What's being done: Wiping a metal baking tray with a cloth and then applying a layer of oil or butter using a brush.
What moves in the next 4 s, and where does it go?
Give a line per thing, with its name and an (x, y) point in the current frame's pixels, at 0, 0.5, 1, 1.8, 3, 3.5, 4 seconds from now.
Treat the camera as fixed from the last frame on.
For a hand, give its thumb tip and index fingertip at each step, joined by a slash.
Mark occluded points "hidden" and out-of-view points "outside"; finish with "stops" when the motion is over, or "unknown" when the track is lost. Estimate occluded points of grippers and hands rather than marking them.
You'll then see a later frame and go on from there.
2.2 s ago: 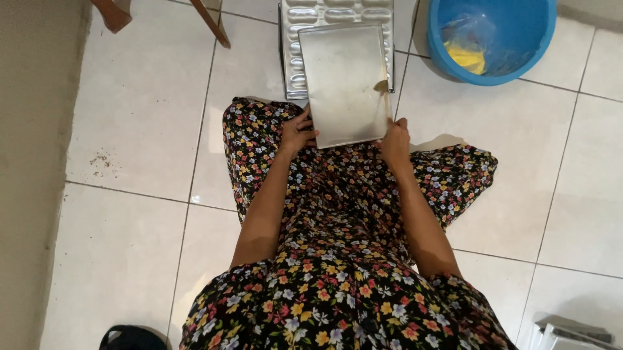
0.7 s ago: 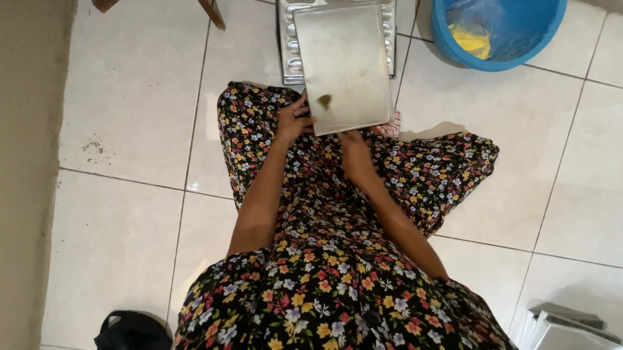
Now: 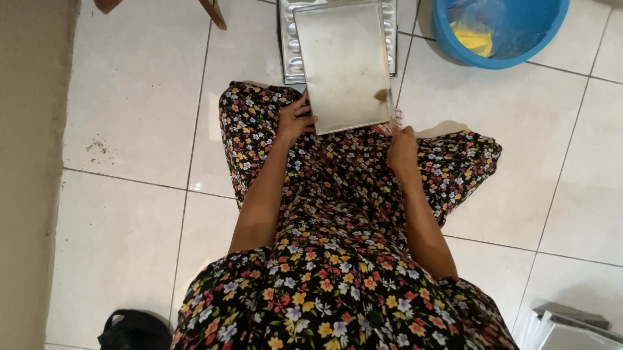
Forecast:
wooden-handled pastry brush: (389, 114) (394, 115) (385, 119) (391, 120) (348, 124) (366, 119) (380, 111)
right hand: (390, 136)/(387, 131) (394, 142)/(390, 135) (386, 143)/(381, 132) (398, 151)/(392, 137) (373, 127)/(370, 128) (396, 111)/(385, 119) (409, 101)/(398, 109)

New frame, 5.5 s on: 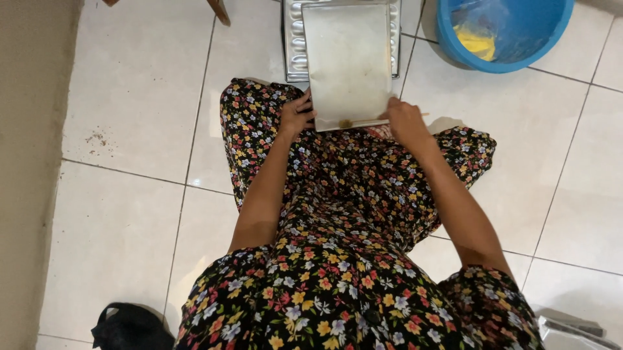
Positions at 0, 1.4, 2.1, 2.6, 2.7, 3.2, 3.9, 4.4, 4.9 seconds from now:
wooden-handled pastry brush: (372, 122) (329, 84) (308, 44) (308, 51) (309, 67) (307, 32) (328, 27) (383, 22) (387, 71)
right hand: (390, 115)/(380, 123) (348, 96)/(339, 88) (320, 62)/(316, 53) (318, 74)/(315, 67) (318, 90)/(316, 84) (319, 56)/(315, 47) (337, 51)/(334, 40) (383, 44)/(382, 34) (389, 95)/(389, 87)

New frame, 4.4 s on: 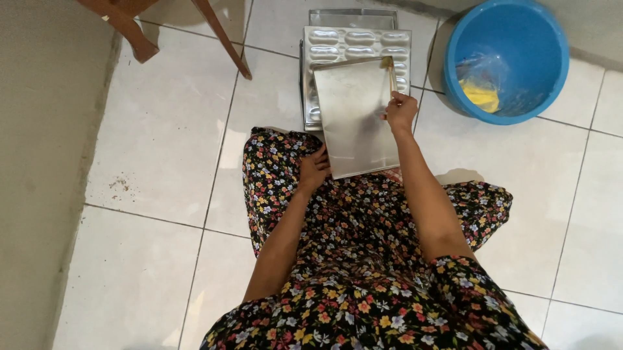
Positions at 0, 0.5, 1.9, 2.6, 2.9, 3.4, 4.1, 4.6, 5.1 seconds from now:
wooden-handled pastry brush: (392, 83) (398, 126) (415, 182) (383, 185) (360, 196) (361, 184) (346, 169) (334, 101) (339, 91)
right hand: (392, 101)/(392, 93) (400, 147)/(400, 140) (427, 194)/(423, 188) (403, 191)/(396, 194) (379, 208)/(370, 200) (378, 200)/(370, 193) (358, 186)/(351, 177) (346, 122)/(340, 113) (348, 115)/(343, 105)

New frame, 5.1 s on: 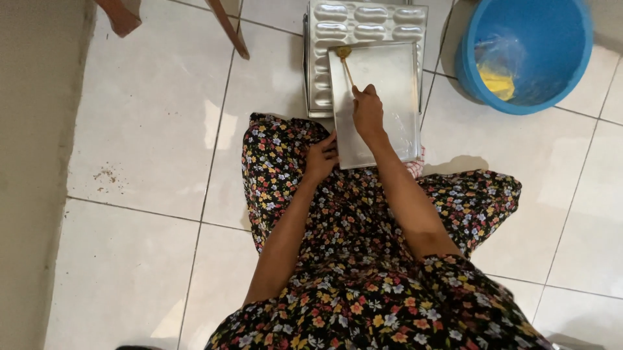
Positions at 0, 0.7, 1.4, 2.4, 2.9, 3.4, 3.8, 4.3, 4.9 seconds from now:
wooden-handled pastry brush: (349, 74) (354, 81) (359, 84) (371, 173) (371, 124) (372, 76) (381, 175) (378, 101) (381, 70)
right hand: (359, 102)/(354, 90) (360, 109)/(356, 96) (366, 111)/(364, 99) (380, 189)/(374, 177) (383, 150)/(376, 137) (383, 107)/(375, 90) (390, 196)/(386, 180) (385, 125)/(384, 120) (384, 89)/(384, 94)

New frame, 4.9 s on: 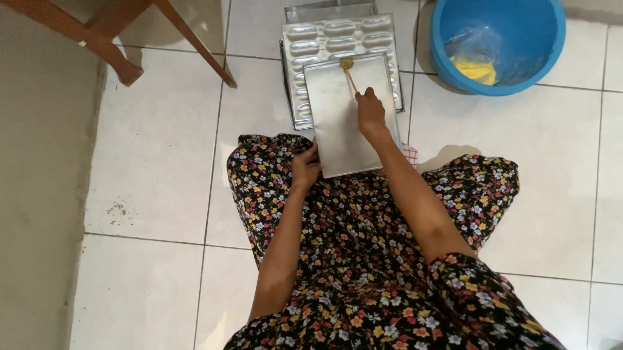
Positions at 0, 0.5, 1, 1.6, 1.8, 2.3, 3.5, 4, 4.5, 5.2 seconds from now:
flat rectangular metal baking tray: (352, 115) (351, 116) (346, 93) (352, 91) (351, 93) (353, 101) (350, 100) (344, 109) (357, 124) (356, 129)
wooden-handled pastry brush: (353, 84) (372, 113) (362, 87) (366, 75) (364, 65) (372, 58) (405, 72) (397, 89) (343, 129) (345, 134)
left hand: (322, 164)/(316, 140) (324, 158)/(312, 120) (304, 75)/(300, 64) (339, 38)/(342, 34) (344, 34)/(345, 35) (326, 43)/(331, 39) (286, 92)/(281, 78) (285, 105)/(278, 92) (301, 116)/(296, 105) (275, 140)/(266, 121)
right hand: (360, 100)/(362, 105) (384, 133)/(377, 124) (373, 107)/(366, 98) (375, 98)/(368, 87) (374, 93)/(368, 79) (381, 88)/(373, 72) (400, 110)/(397, 92) (395, 116)/(389, 103) (356, 153)/(350, 136) (355, 155)/(349, 140)

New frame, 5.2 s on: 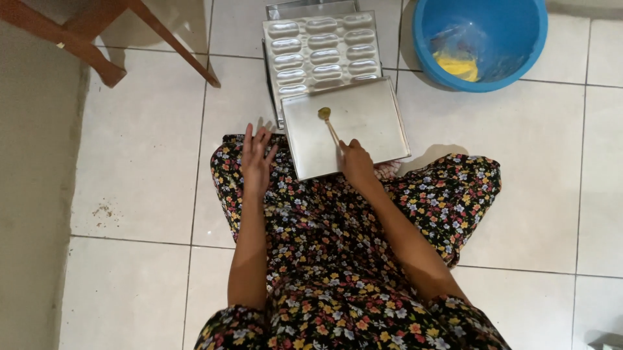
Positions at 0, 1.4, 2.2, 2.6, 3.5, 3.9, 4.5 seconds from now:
flat rectangular metal baking tray: (345, 128) (347, 126) (347, 128) (350, 131) (352, 132) (346, 145) (345, 142)
wooden-handled pastry brush: (334, 133) (364, 120) (322, 124) (357, 109) (334, 122) (350, 125) (323, 137)
left hand: (260, 141)/(251, 122) (294, 115)/(286, 93) (289, 117)/(278, 105) (280, 122)/(277, 114) (279, 121)/(280, 116) (276, 129)/(278, 124) (280, 128)/(280, 120)
right hand: (344, 155)/(338, 140) (369, 145)/(368, 131) (336, 146)/(331, 134) (360, 139)/(355, 125) (351, 160)/(342, 138) (363, 154)/(356, 138) (341, 157)/(335, 147)

